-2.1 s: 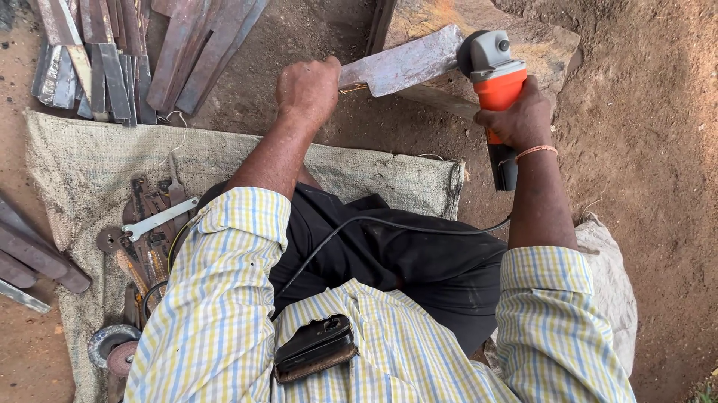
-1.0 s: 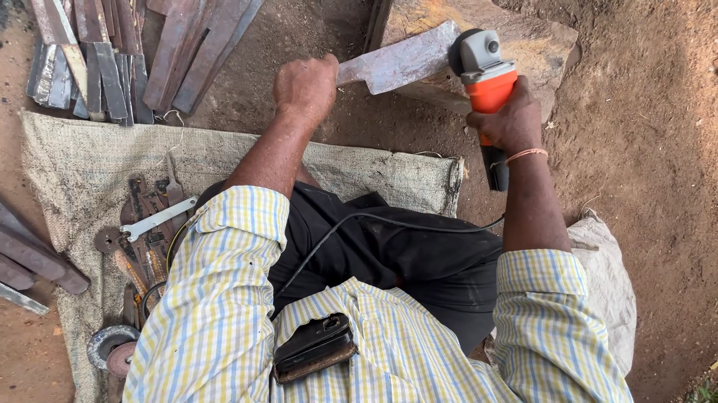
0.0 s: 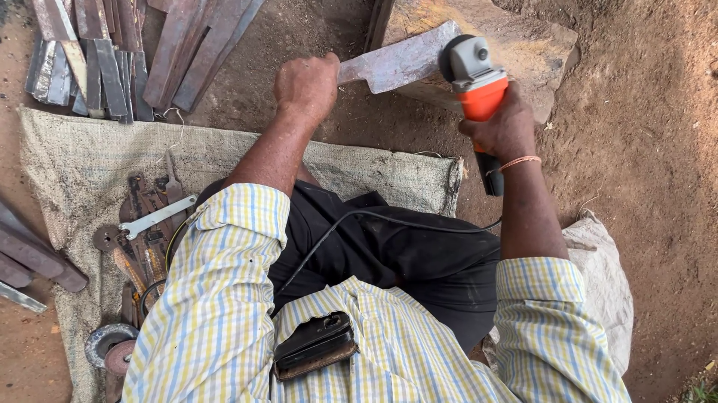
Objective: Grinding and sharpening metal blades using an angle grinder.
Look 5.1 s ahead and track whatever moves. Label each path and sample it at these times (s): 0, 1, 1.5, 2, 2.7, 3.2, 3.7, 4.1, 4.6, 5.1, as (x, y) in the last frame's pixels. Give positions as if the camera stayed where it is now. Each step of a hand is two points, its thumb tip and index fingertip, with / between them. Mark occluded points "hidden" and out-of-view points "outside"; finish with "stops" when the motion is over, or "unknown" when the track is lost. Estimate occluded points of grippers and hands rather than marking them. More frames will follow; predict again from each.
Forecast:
orange angle grinder: (481, 101) (467, 99) (455, 102) (452, 106) (472, 102) (464, 93) (451, 114) (443, 114) (430, 119) (421, 119)
right hand: (462, 127)/(500, 94) (453, 128)/(488, 92) (443, 130)/(479, 88) (439, 135)/(476, 100) (448, 133)/(486, 99) (442, 125)/(480, 90) (434, 145)/(471, 112) (428, 147)/(462, 111) (421, 152)/(454, 108) (415, 152)/(441, 110)

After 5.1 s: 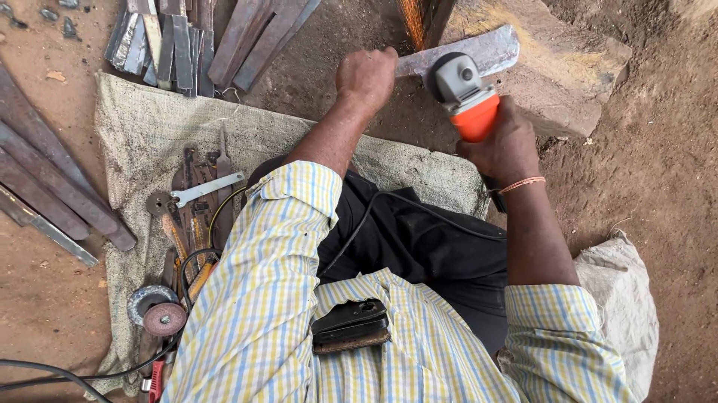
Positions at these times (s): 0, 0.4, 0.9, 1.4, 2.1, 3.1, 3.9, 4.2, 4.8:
orange angle grinder: (475, 118) (476, 118) (475, 118) (485, 115) (480, 112) (530, 94) (537, 99) (533, 104) (528, 109)
right hand: (464, 150)/(496, 110) (462, 144)/(494, 108) (461, 147)/(497, 114) (470, 145)/(506, 108) (466, 145)/(509, 103) (504, 123)/(539, 92) (511, 126)/(553, 98) (509, 131)/(548, 100) (504, 137)/(544, 104)

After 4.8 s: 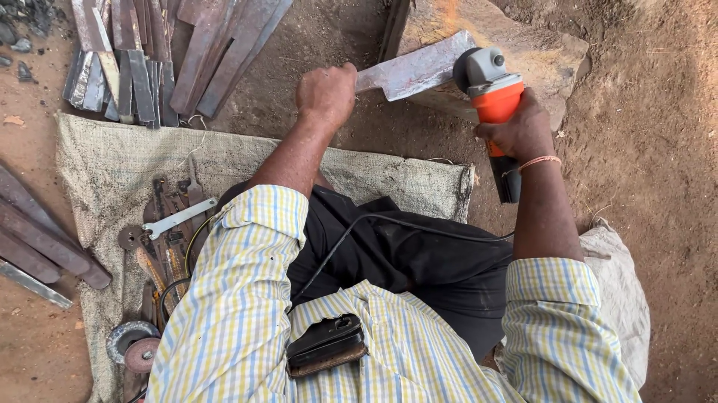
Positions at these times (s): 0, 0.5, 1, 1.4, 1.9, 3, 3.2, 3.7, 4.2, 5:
orange angle grinder: (496, 105) (489, 110) (489, 106) (484, 106) (488, 106) (463, 115) (473, 114) (457, 119) (456, 118) (450, 119)
right hand: (475, 134)/(511, 98) (471, 138)/(506, 102) (471, 136)/(506, 102) (466, 137)/(502, 100) (468, 136)/(504, 101) (450, 147)/(486, 105) (457, 144)/(492, 105) (446, 150)/(478, 109) (443, 149)/(473, 111) (435, 152)/(465, 109)

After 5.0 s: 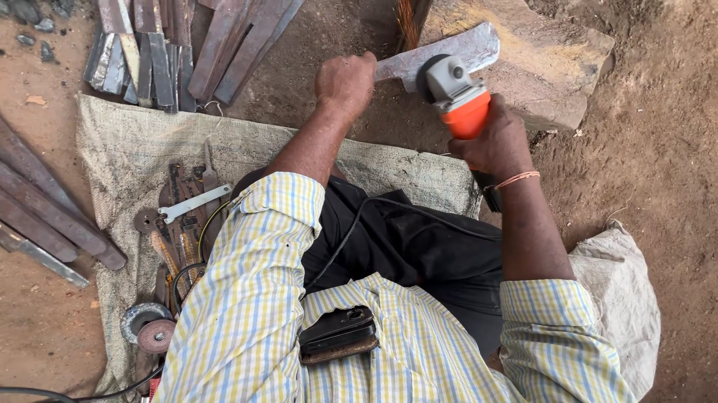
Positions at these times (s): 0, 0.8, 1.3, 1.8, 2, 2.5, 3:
orange angle grinder: (467, 115) (475, 115) (506, 106) (496, 110) (492, 111) (492, 113) (486, 116)
left hand: (361, 77)/(361, 65) (361, 78)/(360, 67) (360, 78)/(357, 68) (360, 80)/(357, 69) (360, 80)/(357, 68) (361, 90)/(358, 75) (361, 109)/(364, 96)
right hand: (450, 149)/(483, 107) (461, 145)/(494, 103) (484, 136)/(520, 103) (476, 141)/(513, 107) (475, 141)/(509, 105) (471, 142)/(505, 103) (466, 142)/(498, 106)

